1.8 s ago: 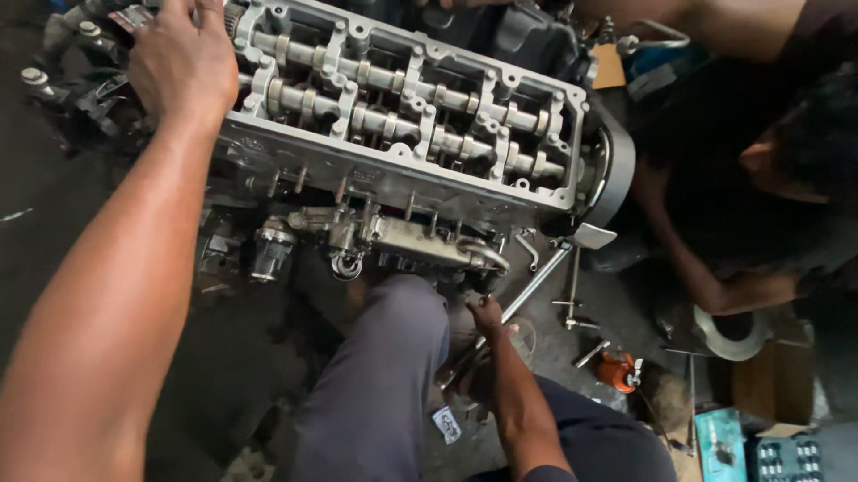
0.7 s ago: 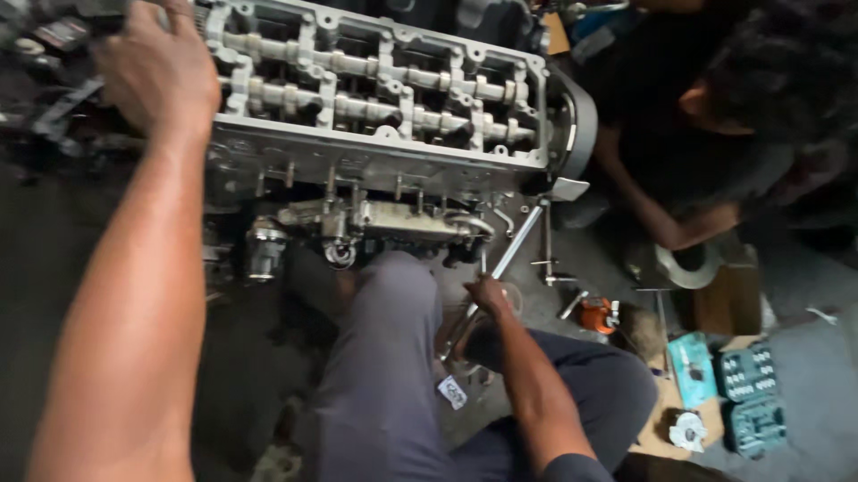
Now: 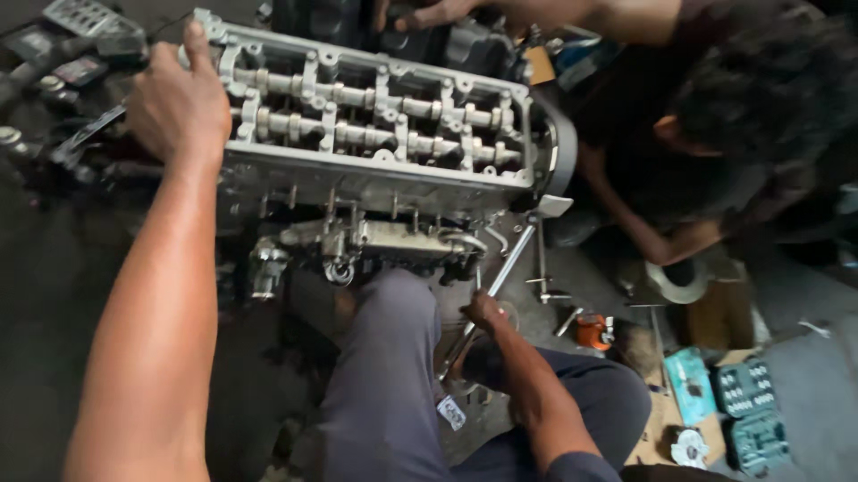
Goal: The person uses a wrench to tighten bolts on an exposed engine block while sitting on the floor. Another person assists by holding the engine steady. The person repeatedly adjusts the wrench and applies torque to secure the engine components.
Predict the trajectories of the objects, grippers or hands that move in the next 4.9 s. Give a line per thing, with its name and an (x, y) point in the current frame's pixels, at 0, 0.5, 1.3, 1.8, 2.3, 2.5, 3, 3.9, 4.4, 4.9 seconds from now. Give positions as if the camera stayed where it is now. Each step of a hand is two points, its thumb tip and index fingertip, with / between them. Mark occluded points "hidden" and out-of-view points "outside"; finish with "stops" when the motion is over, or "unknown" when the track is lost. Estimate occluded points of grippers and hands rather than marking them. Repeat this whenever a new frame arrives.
left hand: (195, 28)/(181, 66) (209, 47)/(190, 84) (198, 37)/(185, 69) (195, 42)/(194, 86) (195, 36)/(189, 80) (201, 38)/(189, 71) (189, 33)/(187, 67) (199, 31)/(186, 64) (191, 32)/(184, 62) (201, 33)/(177, 63)
right hand: (453, 307)/(469, 300) (460, 312)/(455, 313) (462, 313)/(458, 315) (460, 315)/(461, 315) (462, 312)/(465, 311) (463, 311)/(463, 311) (468, 313)/(466, 313) (462, 314)/(468, 312) (465, 311)/(469, 310) (466, 312)/(476, 312)

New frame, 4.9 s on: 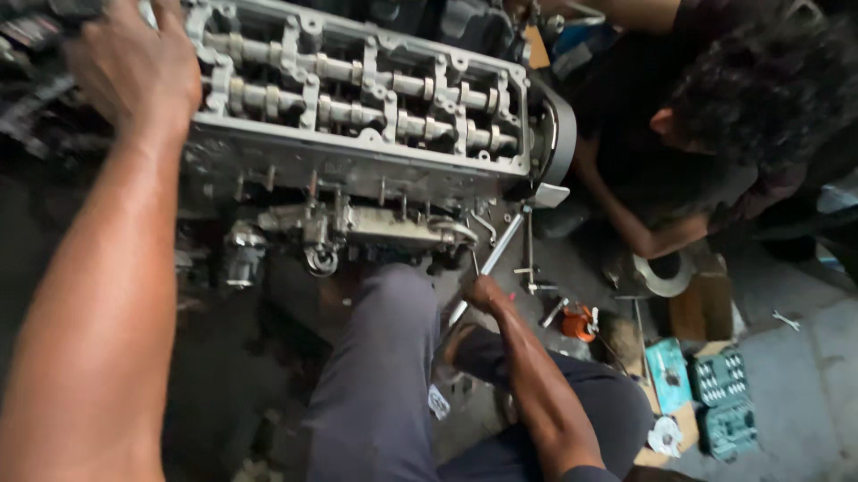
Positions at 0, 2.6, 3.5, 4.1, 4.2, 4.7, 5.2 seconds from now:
slim steel ring wrench: (476, 265) (448, 307) hidden hidden hidden hidden (476, 293)
left hand: outside/(140, 22) outside outside outside outside outside outside
right hand: (462, 294)/(471, 294) (452, 341)/(450, 345) (451, 337)/(447, 338) (452, 328)/(444, 329) (452, 326)/(444, 328) (455, 321)/(447, 323) (467, 307)/(464, 316)

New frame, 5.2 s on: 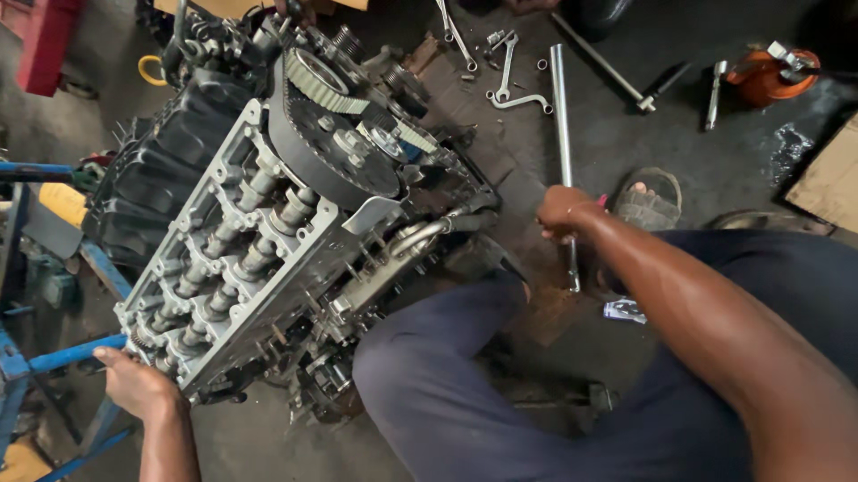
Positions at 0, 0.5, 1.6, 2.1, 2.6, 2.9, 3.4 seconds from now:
slim steel ring wrench: (540, 191) (509, 168) (490, 182) (490, 177) stops
right hand: (541, 217)/(550, 223) (536, 199)/(533, 190) (529, 215)/(505, 195) (525, 213)/(526, 207) (521, 204)/(524, 197) (519, 208)/(526, 199) (515, 210)/(526, 208)

